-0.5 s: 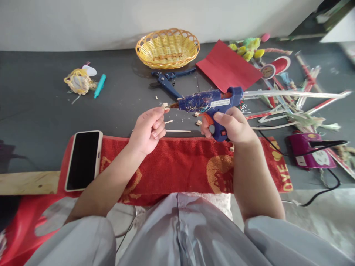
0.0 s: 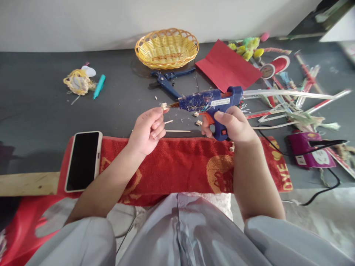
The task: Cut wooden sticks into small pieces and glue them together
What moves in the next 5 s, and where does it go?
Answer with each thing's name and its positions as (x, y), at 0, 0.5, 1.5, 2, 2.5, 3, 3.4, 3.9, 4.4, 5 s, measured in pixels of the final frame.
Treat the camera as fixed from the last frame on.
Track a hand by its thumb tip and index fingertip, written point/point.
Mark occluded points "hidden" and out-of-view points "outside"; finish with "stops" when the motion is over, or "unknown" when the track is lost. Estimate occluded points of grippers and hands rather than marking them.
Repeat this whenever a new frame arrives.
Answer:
blue hot glue gun: (212, 103) (215, 103) (218, 103) (232, 89) (213, 105) (204, 109) (197, 115) stops
small block of glued wooden pieces: (165, 106) (165, 106) (166, 107) (160, 104) (161, 105) (171, 114) (171, 114) (168, 111) (170, 113) (172, 115)
tiny cut wooden stick piece: (188, 99) (188, 99) (188, 99) (188, 99) (188, 99) (188, 99) (187, 99) (182, 91) (174, 115) (192, 107)
left hand: (164, 106)/(167, 112) (164, 106)/(167, 112) (165, 108)/(168, 112) (160, 105)/(163, 108) (161, 107)/(164, 109) (171, 116)/(173, 119) (170, 115)/(172, 119) (169, 112)/(169, 117) (168, 113)/(168, 120) (172, 114)/(171, 120)
right hand: (213, 114)/(208, 131) (214, 114)/(209, 130) (217, 114)/(208, 128) (218, 104)/(217, 100) (218, 116)/(219, 105) (213, 107)/(210, 103) (190, 99)/(192, 96) (185, 95)/(186, 96) (175, 117)/(178, 116) (190, 101)/(192, 108)

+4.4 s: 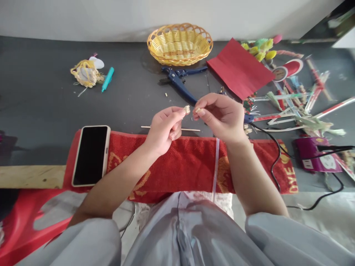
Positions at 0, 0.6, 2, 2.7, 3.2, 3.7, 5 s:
small block of glued wooden pieces: (187, 109) (189, 111) (190, 111) (190, 112) stops
tiny cut wooden stick piece: (197, 111) (217, 104) (193, 111) hidden hidden hidden hidden
left hand: (185, 110)/(185, 116) (188, 111)/(187, 117) (189, 112)/(186, 119) (193, 111)/(187, 119) (192, 111)/(189, 113) (193, 111)/(193, 111) (191, 116)/(189, 107)
right hand: (198, 113)/(197, 113) (214, 98)/(210, 106) (193, 116)/(193, 112) (191, 116)/(191, 112) (193, 115)/(191, 111) (198, 115)/(194, 112) (197, 114)/(191, 116)

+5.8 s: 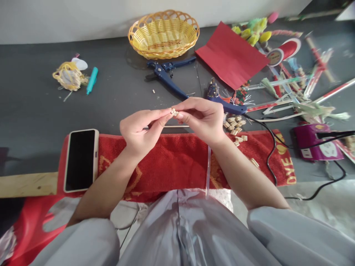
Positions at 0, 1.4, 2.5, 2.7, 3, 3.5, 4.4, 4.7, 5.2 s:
small block of glued wooden pieces: (174, 112) (181, 98) (186, 94) (178, 101) (172, 108) (178, 102) (186, 96) stops
left hand: (170, 116)/(172, 112) (176, 112)/(174, 113) (171, 107)/(166, 111) (179, 113)/(177, 113) (176, 109)/(172, 117) (170, 103)/(168, 111) (158, 97)/(151, 106) (135, 88)/(133, 101) (156, 98)/(152, 97)
right hand: (175, 117)/(170, 112) (183, 101)/(177, 99) (186, 94)/(176, 96) (179, 103)/(172, 102) (173, 111)/(168, 108) (178, 105)/(171, 106) (186, 96)/(174, 100) (187, 93)/(177, 98) (186, 94)/(179, 100)

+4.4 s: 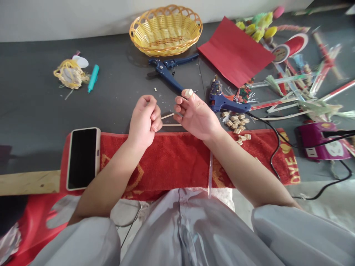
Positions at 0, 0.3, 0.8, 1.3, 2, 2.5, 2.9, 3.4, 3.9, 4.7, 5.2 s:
small block of glued wooden pieces: (189, 93) (191, 92) (190, 93) (173, 105) (174, 109) (175, 111) (159, 96) (159, 95) (163, 97) (167, 100) (168, 101)
left hand: (160, 95)/(153, 104) (137, 86)/(134, 98) (158, 95)/(154, 95) (168, 104)/(169, 111) (177, 109)/(172, 113) (178, 113)/(171, 116) (164, 95)/(161, 100) (162, 94)/(159, 98) (165, 97)/(162, 99) (170, 101)/(165, 103) (170, 102)/(167, 103)
right hand: (189, 94)/(177, 98) (191, 90)/(179, 96) (190, 91)/(182, 98) (173, 108)/(171, 104) (177, 112)/(173, 109) (175, 114)/(174, 113) (186, 107)/(182, 85) (189, 109)/(183, 77) (197, 97)/(192, 89) (237, 105)/(228, 91) (225, 108)/(222, 98)

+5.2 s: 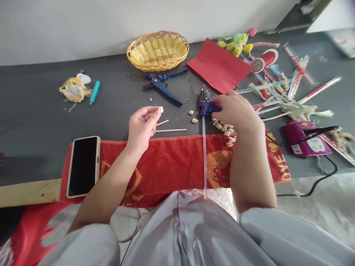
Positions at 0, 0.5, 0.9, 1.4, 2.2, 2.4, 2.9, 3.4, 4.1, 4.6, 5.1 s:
blue hot glue gun: (207, 105) (208, 89) (206, 84) (199, 85) (170, 90) (169, 91) (174, 93) (176, 92) (180, 92) (182, 92) (197, 82)
small block of glued wooden pieces: (161, 109) (160, 110) (160, 109) (155, 106) stops
left hand: (163, 110)/(160, 111) (162, 110)/(160, 111) (162, 110)/(160, 111) (155, 106)/(158, 109) (153, 102)/(156, 106) (153, 102)/(156, 108) (154, 103)/(156, 109) (155, 103)/(157, 109) (156, 103)/(157, 111) (157, 104)/(158, 109) (155, 103)/(158, 104)
right hand: (214, 114)/(212, 105) (215, 104)/(213, 93) (210, 100)/(208, 87) unknown

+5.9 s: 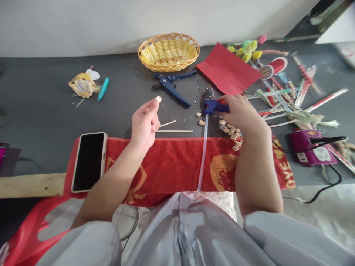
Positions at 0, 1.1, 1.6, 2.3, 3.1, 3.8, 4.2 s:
small block of glued wooden pieces: (159, 99) (141, 97) (156, 101) (174, 113) (180, 119) (179, 118) (178, 115)
tiny cut wooden stick piece: hidden (150, 102) (144, 113) (157, 108) hidden hidden hidden
left hand: (159, 98)/(161, 101) (140, 96)/(144, 99) (155, 99)/(159, 105) (175, 110)/(171, 120) (179, 118)/(175, 122) (179, 114)/(175, 119) (180, 118)/(176, 119)
right hand: (224, 114)/(217, 102) (160, 101)/(161, 102) (166, 110)/(169, 112) (174, 118)/(178, 115) (179, 123)/(177, 117) (178, 121)/(175, 117) (177, 118)/(175, 115)

